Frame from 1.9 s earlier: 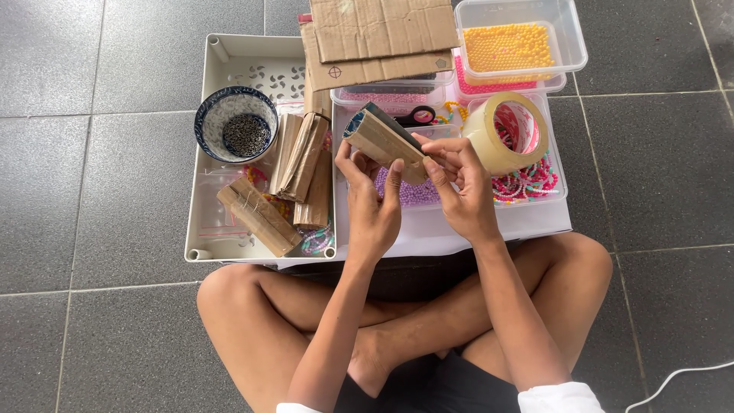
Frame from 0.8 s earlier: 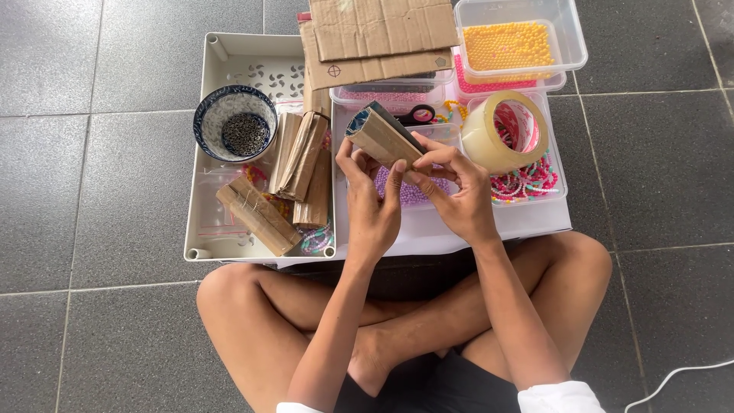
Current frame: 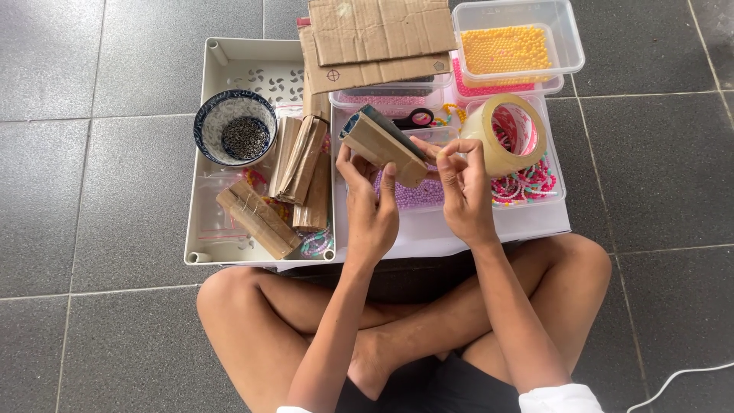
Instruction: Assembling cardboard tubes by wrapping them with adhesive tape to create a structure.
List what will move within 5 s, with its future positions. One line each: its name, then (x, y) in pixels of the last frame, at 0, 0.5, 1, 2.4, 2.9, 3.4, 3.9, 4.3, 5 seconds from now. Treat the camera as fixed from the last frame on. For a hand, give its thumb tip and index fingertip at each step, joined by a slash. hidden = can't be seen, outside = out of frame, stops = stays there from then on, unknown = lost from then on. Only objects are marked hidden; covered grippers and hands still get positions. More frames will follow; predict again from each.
rolled cardboard tube with blue lining: (383, 145) (383, 144) (372, 149) (386, 159) (393, 164) (395, 170) (368, 160) (379, 169) (378, 170)
roll of clear packing tape: (503, 134) (503, 134) (503, 134) (503, 134) (507, 134) (478, 129) (412, 138) (425, 143) (418, 146)
left hand: (390, 167)/(349, 137) (400, 164)/(351, 130) (401, 159)/(361, 132) (368, 143)/(362, 107) (390, 154)/(404, 136) (403, 167)/(422, 151) (405, 156)/(398, 153) (411, 176)/(409, 160) (405, 163)/(393, 184)
right hand: (437, 155)/(438, 150) (400, 175)/(410, 142) (392, 170)/(392, 161) (412, 177)/(394, 152) (472, 136)/(504, 120) (460, 156)/(467, 149) (414, 186)/(418, 163) (423, 175)/(418, 150) (414, 179)/(412, 143)

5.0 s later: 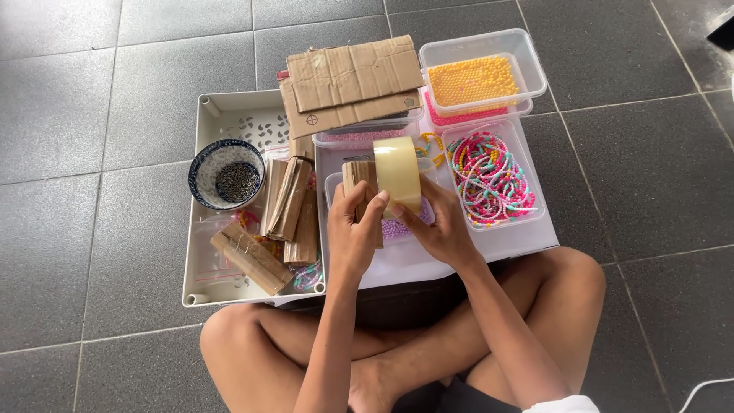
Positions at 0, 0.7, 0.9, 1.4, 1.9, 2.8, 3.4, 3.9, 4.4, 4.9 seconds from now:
rolled cardboard tube with blue lining: (362, 201) (344, 175) (352, 173) (343, 162) (360, 179) (358, 150) (357, 153) (353, 154) (367, 142) (377, 133)
left hand: (387, 193)/(378, 213) (386, 181)/(387, 176) (382, 181)/(389, 184) (377, 174)/(380, 175) (395, 190)/(398, 173) (386, 175)/(385, 180) (378, 178)/(381, 184) (378, 180)/(380, 182) (380, 167)/(387, 176) (378, 170)/(391, 158)
right hand: (398, 207)/(393, 174) (401, 202)/(399, 166) (401, 201)/(398, 166) (398, 206)/(395, 169) (401, 201)/(394, 168) (399, 202)/(393, 167) (396, 202)/(390, 169) (400, 199)/(392, 180) (392, 174)/(415, 148) (374, 193)/(396, 145)

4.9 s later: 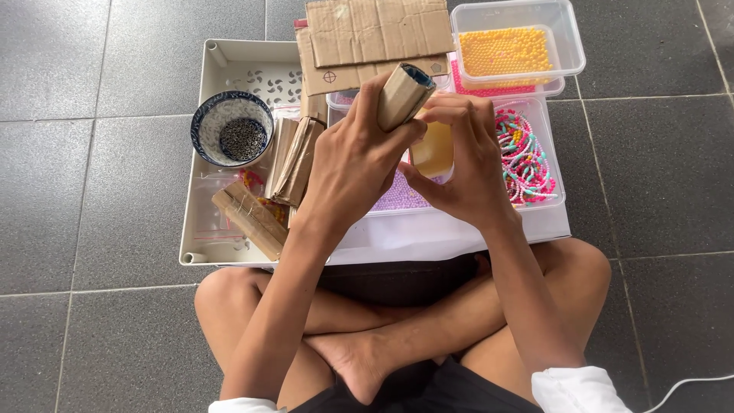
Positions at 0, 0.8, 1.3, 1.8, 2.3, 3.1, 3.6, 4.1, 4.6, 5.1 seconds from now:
rolled cardboard tube with blue lining: (401, 99) (400, 72) (382, 76) (416, 99) (384, 135) (382, 144) stops
left hand: (399, 140)/(415, 127) (407, 114)/(415, 108) (404, 115)/(411, 103) (430, 150)/(444, 125) (438, 164)/(420, 110) (437, 165)/(414, 115) (437, 168)/(415, 120) stops
right hand: (393, 164)/(424, 113) (384, 176)/(438, 102) (382, 177)/(438, 100) (402, 170)/(442, 101) (442, 167)/(458, 109) (450, 153)/(445, 122) (447, 147)/(447, 128) (451, 156)/(445, 129) (452, 152)/(449, 137) (461, 152)/(451, 140)

